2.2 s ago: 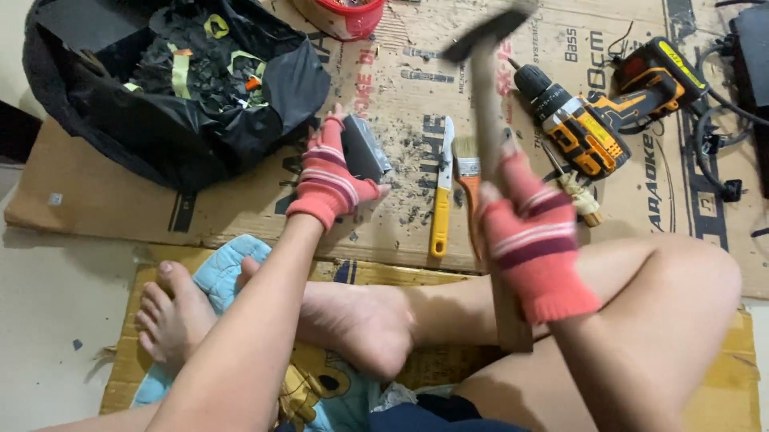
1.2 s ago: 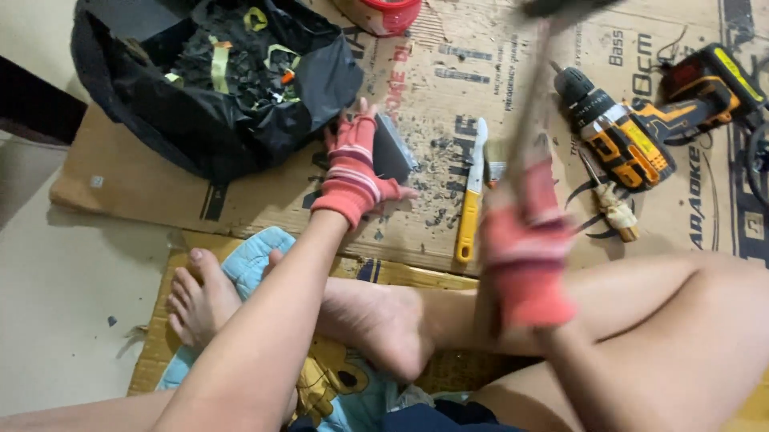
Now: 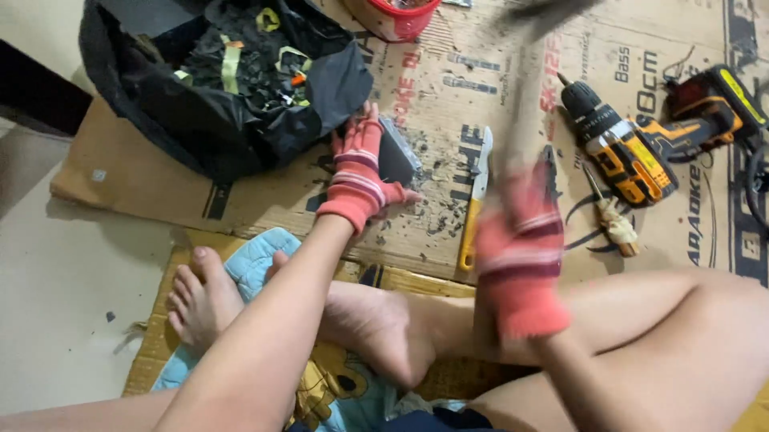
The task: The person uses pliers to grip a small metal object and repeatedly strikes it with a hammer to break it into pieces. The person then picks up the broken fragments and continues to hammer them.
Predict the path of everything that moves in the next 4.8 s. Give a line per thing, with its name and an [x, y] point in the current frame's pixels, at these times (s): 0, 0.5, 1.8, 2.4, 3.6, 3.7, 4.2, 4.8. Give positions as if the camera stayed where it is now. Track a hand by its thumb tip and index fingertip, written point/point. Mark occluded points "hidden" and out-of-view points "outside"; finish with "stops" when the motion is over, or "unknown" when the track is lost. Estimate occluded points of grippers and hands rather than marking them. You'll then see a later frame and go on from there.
wooden-handled hammer: [507, 162] [460, 216] [486, 222] [464, 194] [483, 200] [485, 183] [486, 209] [487, 211]
gray metal-cased electronic module: [398, 150] [393, 148] [404, 132] [406, 135] [402, 121] [395, 126] [403, 132] [391, 138]
left hand: [414, 196]/[371, 104] [419, 196]/[373, 98] [438, 171]/[376, 95] [439, 172]/[387, 105] [391, 95]/[386, 87] [378, 99]/[386, 94] [390, 86]/[393, 94] [388, 86]/[382, 101]
right hand: [505, 199]/[509, 175] [457, 250]/[463, 202] [489, 275]/[490, 236] [471, 243]/[473, 179] [485, 246]/[493, 188] [491, 235]/[494, 170] [490, 259]/[490, 205] [488, 259]/[495, 201]

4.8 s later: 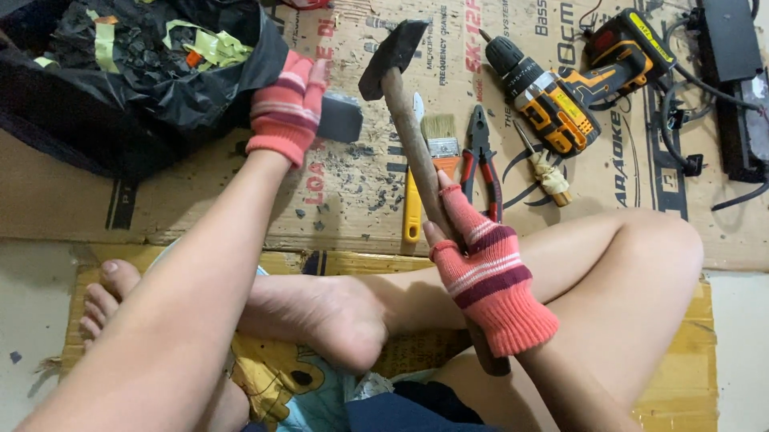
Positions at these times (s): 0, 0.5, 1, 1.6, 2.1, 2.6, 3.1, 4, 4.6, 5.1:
wooden-handled hammer: [428, 186] [421, 171] [455, 108] [409, 156] [505, 75] [470, 138] [430, 197] [530, 96] [474, 129] [556, 42]
gray metal-cased electronic module: [329, 118] [330, 141] [333, 136] [342, 130] [346, 135] [346, 137] [344, 136] [358, 135] [344, 111] [336, 114]
left hand: [318, 61]/[315, 78] [344, 157]/[316, 117] [346, 146]/[319, 115] [349, 149]/[324, 120] [354, 154]/[324, 120] [353, 153]/[323, 121] [343, 154]/[322, 121] [357, 156]/[330, 119] [358, 123]/[321, 99] [351, 132]/[314, 100]
right hand: [433, 235]/[436, 175] [428, 215]/[425, 157] [446, 193]/[453, 122] [429, 216]/[425, 155] [475, 170]/[495, 86] [468, 194]/[478, 166] [446, 210]/[434, 189] [503, 187]/[510, 116] [468, 194]/[492, 120] [500, 160]/[499, 162]

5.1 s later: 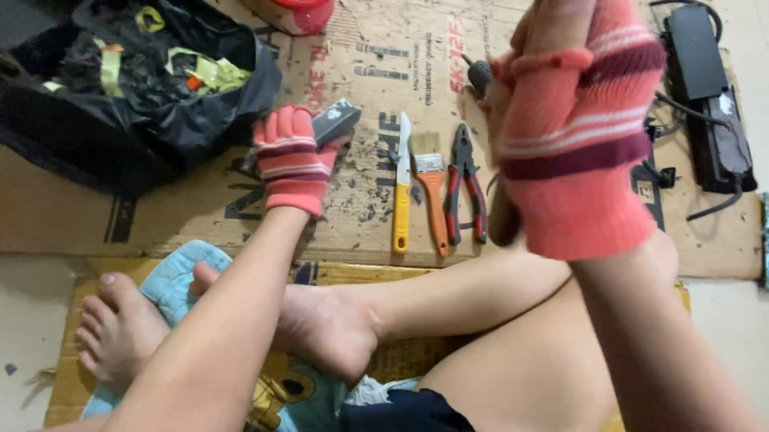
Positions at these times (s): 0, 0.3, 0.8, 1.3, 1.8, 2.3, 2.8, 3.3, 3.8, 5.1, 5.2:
wooden-handled hammer: [535, 60] [412, 174] [441, 180] [530, 126] [455, 174] [428, 162] [439, 159] [488, 147] [491, 163] [505, 191] [505, 191]
gray metal-cased electronic module: [332, 125] [334, 135] [368, 161] [380, 172] [366, 131] [364, 108] [374, 125] [401, 150] [399, 139] [411, 116] [412, 116]
left hand: [345, 142]/[311, 111] [352, 143]/[303, 101] [354, 165]/[331, 111] [362, 158]/[382, 140] [358, 147]/[332, 110] [368, 133]/[343, 105] [380, 144]/[357, 106] [390, 166]/[361, 96] [382, 154]/[374, 101] [399, 116]/[392, 143] [409, 129]/[399, 145]
right hand: [487, 166]/[486, 169] [424, 178]/[426, 199] [427, 173]/[438, 207] [534, 129]/[511, 178] [455, 191]/[450, 226] [430, 180]/[428, 210] [446, 176]/[439, 203] [483, 162]/[473, 196] [485, 179]/[496, 206] [414, 125]/[410, 137] [411, 132]/[408, 142]

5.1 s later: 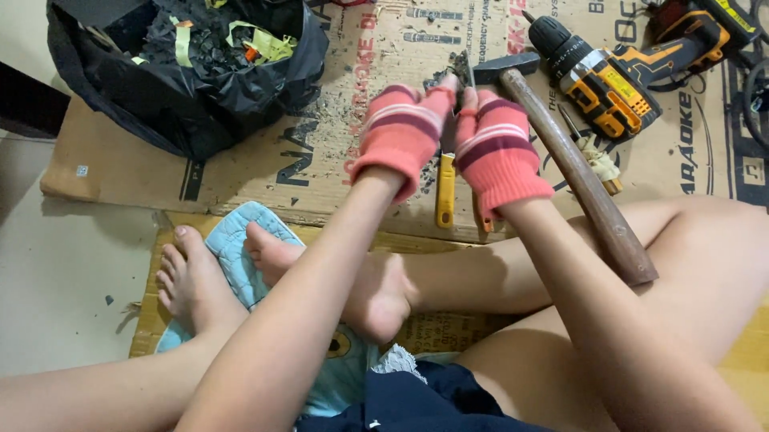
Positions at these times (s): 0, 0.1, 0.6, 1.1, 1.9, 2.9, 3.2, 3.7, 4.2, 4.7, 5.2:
gray metal-cased electronic module: [459, 84] [461, 84] [476, 107] [460, 143] [455, 176] [460, 96] [456, 94] [462, 90] [483, 114] [479, 93] [449, 131]
left hand: [443, 84]/[436, 114] [455, 98]/[445, 116] [490, 119]/[486, 144] [469, 149]/[462, 166] [464, 182]/[458, 192] [474, 141]/[465, 158] [470, 126]/[459, 146] [466, 111]/[454, 136] [487, 88]/[453, 103] [470, 115]/[451, 113] [442, 77]/[439, 105]
right hand: [463, 94]/[460, 108] [460, 102]/[459, 113] [473, 138]/[479, 138] [483, 137]/[477, 155] [478, 155]/[462, 169] [468, 87]/[474, 113] [460, 79]/[457, 114] [478, 96]/[464, 121] [519, 78]/[499, 105] [503, 95]/[492, 117] [456, 96]/[455, 94]

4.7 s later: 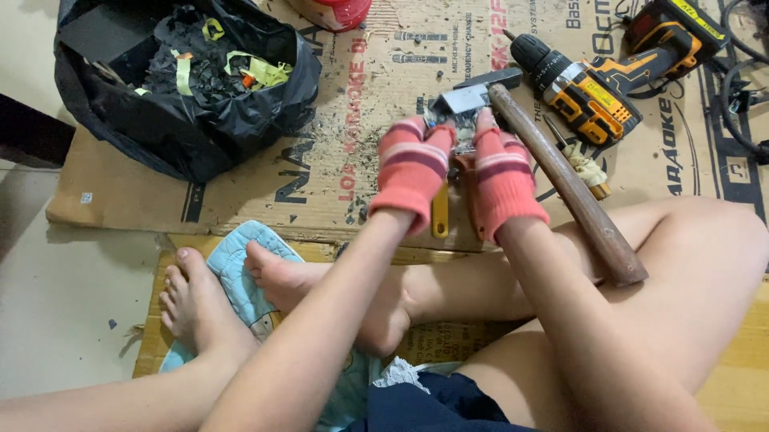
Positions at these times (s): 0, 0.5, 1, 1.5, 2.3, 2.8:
gray metal-cased electronic module: [459, 110] [434, 148] [437, 98] [438, 122] hidden hidden
left hand: [452, 132]/[436, 131] [422, 99]/[422, 124] [413, 73]/[440, 119] [418, 78]/[429, 130] [439, 95]/[446, 132] [436, 125]/[443, 150]
right hand: [481, 111]/[475, 132] [438, 115]/[438, 113] [445, 89]/[461, 109] [448, 82]/[456, 116] [443, 107]/[454, 136] [456, 126]/[468, 151]

